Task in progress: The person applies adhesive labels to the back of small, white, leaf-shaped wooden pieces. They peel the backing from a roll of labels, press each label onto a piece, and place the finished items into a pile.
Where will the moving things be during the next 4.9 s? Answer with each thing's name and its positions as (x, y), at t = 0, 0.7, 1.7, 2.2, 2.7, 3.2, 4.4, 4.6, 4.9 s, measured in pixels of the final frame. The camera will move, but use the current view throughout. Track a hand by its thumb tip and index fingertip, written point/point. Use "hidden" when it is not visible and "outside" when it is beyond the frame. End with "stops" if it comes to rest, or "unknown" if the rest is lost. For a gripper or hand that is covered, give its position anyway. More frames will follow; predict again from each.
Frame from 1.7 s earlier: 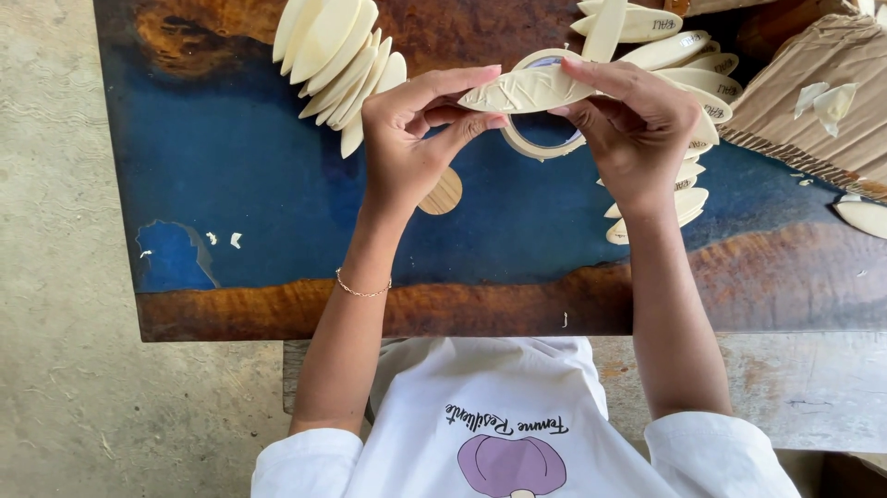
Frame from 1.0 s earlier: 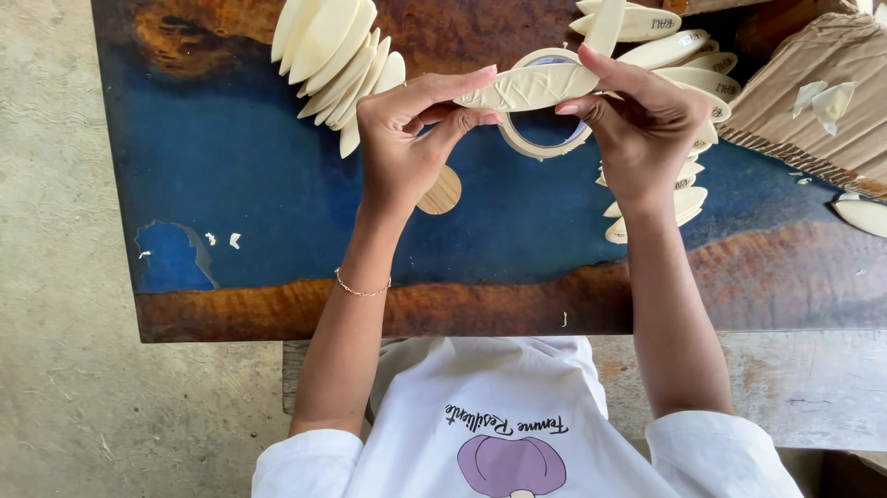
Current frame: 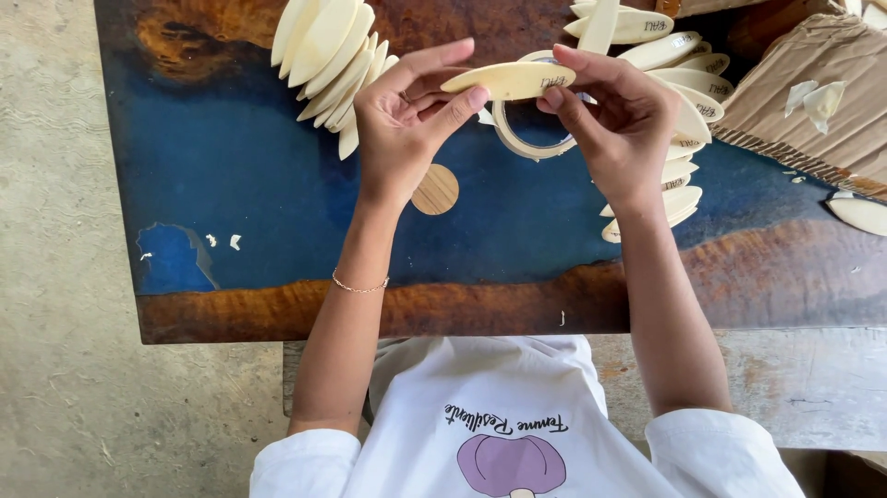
leaf-shaped wooden piece with taped back: (509, 80) (512, 85) (516, 67) (517, 75) outside hidden hidden hidden hidden
roll of cream adhesive tape: (539, 107) (539, 107) (539, 107) (539, 107) (539, 107) (546, 106) (515, 98) (518, 94) (509, 86)
left hand: (485, 96)/(469, 48) (489, 97)/(480, 68) (494, 87)/(478, 63) (493, 94)/(477, 69) (455, 61)/(456, 16) (404, 56)/(430, 28) (497, 104)/(477, 59) (496, 101)/(477, 58) (490, 94)/(464, 55)
right hand: (548, 91)/(558, 54) (611, 56)/(633, 12) (560, 71)/(578, 45) (553, 83)/(572, 59) (872, 23)/(855, 51) (576, 71)/(601, 57) (563, 100)/(566, 98) (593, 78)/(586, 63) (557, 92)/(558, 50)

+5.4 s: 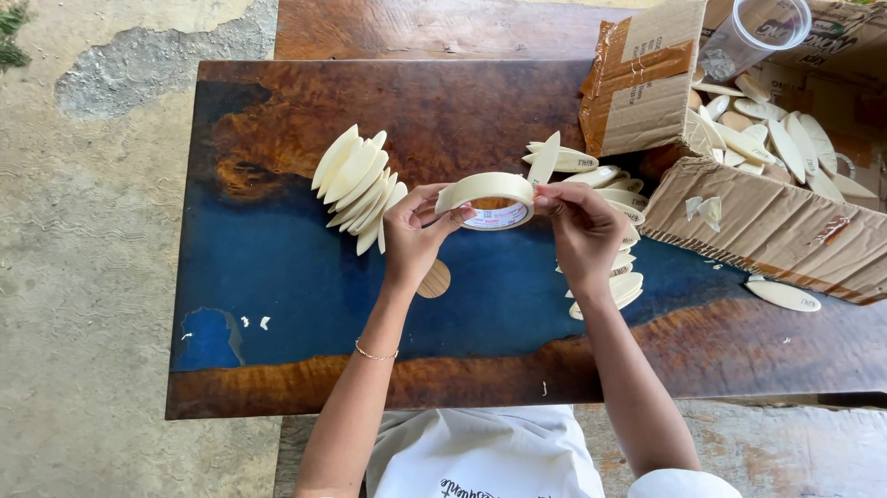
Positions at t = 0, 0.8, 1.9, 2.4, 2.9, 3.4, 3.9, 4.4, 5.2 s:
small white tape scrap: (545, 387) (545, 387) (545, 387) (545, 387) (538, 375) hidden hidden hidden (272, 310)
left hand: (476, 207)/(457, 182) (479, 211)/(462, 184) (464, 198)/(448, 177) (459, 195)/(446, 177) (454, 201)/(448, 180) (462, 193)/(447, 174) (462, 193)/(447, 175) (464, 193)/(450, 176) (479, 216)/(462, 183)
right hand: (540, 193)/(539, 191) (538, 192)/(538, 192) (549, 233)/(544, 234) (552, 379)/(537, 381) (553, 376)/(541, 372) (305, 322)/(283, 333) (245, 317)/(243, 329) (249, 319)/(243, 320) (394, 247)/(364, 224)

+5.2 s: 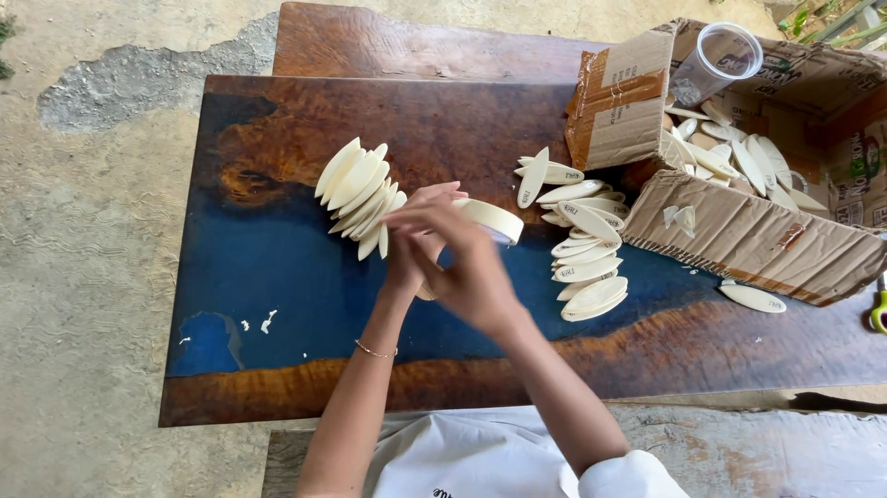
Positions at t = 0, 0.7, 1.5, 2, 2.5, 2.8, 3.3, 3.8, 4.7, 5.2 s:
roll of cream adhesive tape: (485, 224) (519, 282) (529, 293) (587, 347) (584, 337) (567, 321) (543, 304) (530, 300) (555, 332) (512, 274)
leaf-shaped wooden piece with lettering: (589, 221) (589, 221) (589, 221) (589, 221) (568, 213) (515, 228) (490, 260) (510, 264) (504, 245) (526, 261)
left hand: (478, 222)/(462, 191) (512, 250)/(532, 236) (519, 268)/(521, 264) (557, 256)/(585, 252) (563, 210)/(562, 182) (514, 244)/(512, 216) (490, 258)/(478, 231) (517, 266)/(509, 246) (497, 247)/(489, 225) (528, 268)/(535, 239)
right hand: (404, 245)/(378, 221) (533, 253)/(530, 250) (583, 364)/(565, 378) (630, 357)/(628, 352) (632, 343)/(630, 338) (595, 294)/(597, 291) (549, 266)/(553, 261) (538, 276)/(542, 272) (605, 347)/(600, 338) (539, 273)/(541, 266)

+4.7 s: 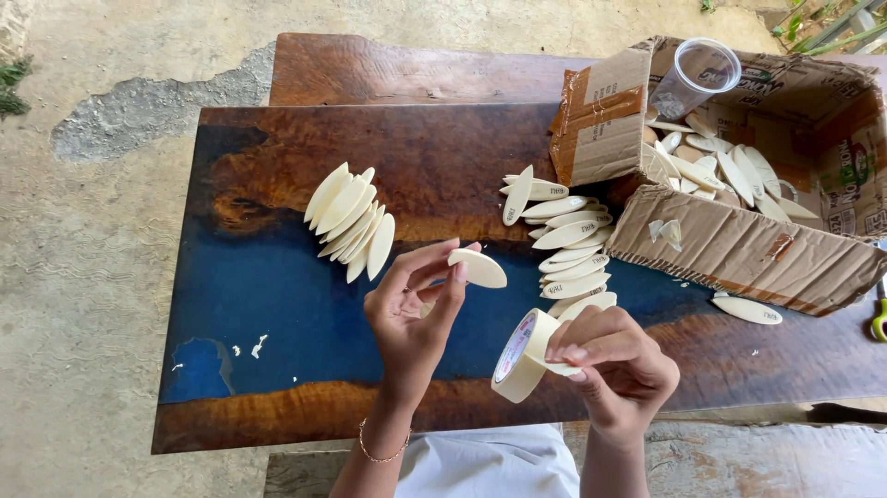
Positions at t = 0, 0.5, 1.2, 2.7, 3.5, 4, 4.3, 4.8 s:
roll of cream adhesive tape: (524, 356) (487, 296) (499, 301) (521, 323) (501, 330) (497, 319) (501, 326) (503, 328)
leaf-shaped wooden piece with lettering: (477, 268) (501, 282) (500, 287) (456, 247) (486, 285) (485, 286) (483, 290) (481, 292)
left hand: (466, 271)/(459, 249) (498, 291)/(504, 263) (500, 291)/(504, 258) (466, 255)/(463, 244) (491, 292)/(507, 256) (490, 294)/(506, 264) (488, 293)/(505, 271) (490, 297)/(507, 274)
right hand: (572, 370)/(569, 360) (513, 294)/(515, 288) (506, 285)/(512, 285) (558, 306)/(562, 309) (494, 286)/(504, 286) (493, 288)/(502, 288) (489, 292)/(498, 289) (490, 296)/(499, 293)

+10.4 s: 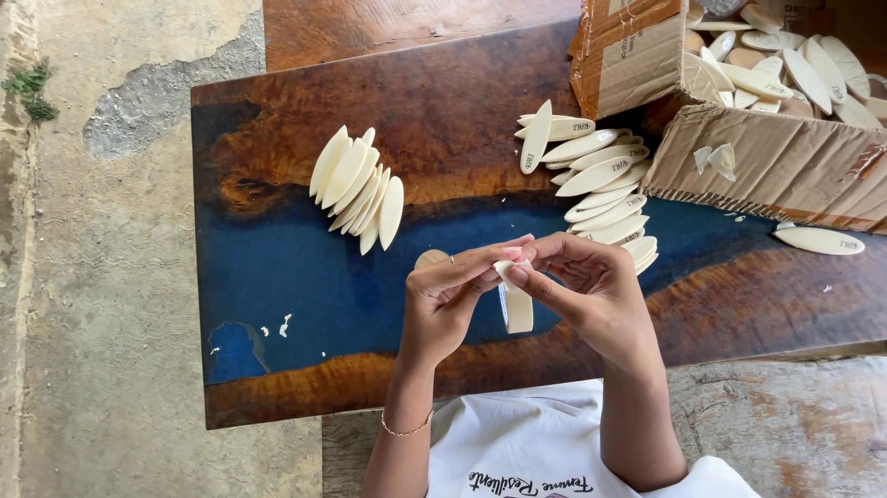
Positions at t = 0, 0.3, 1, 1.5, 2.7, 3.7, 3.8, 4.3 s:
leaf-shaped wooden piece with lettering: (496, 268) (496, 268) (494, 270) (494, 269) (496, 269) (476, 264) stops
left hand: (500, 269)/(520, 248) (502, 269)/(522, 248) (499, 271)/(519, 250) (500, 269)/(520, 249) (509, 280)/(518, 245) (490, 247)/(507, 229) (489, 244)/(506, 226) (483, 237)/(503, 222)
right hand: (511, 277)/(514, 267) (508, 275)/(513, 263) (512, 282)/(513, 272) (510, 280)/(513, 271) (507, 270)/(513, 265) (499, 269)/(508, 251) (499, 269)/(507, 248) (498, 266)/(545, 206)

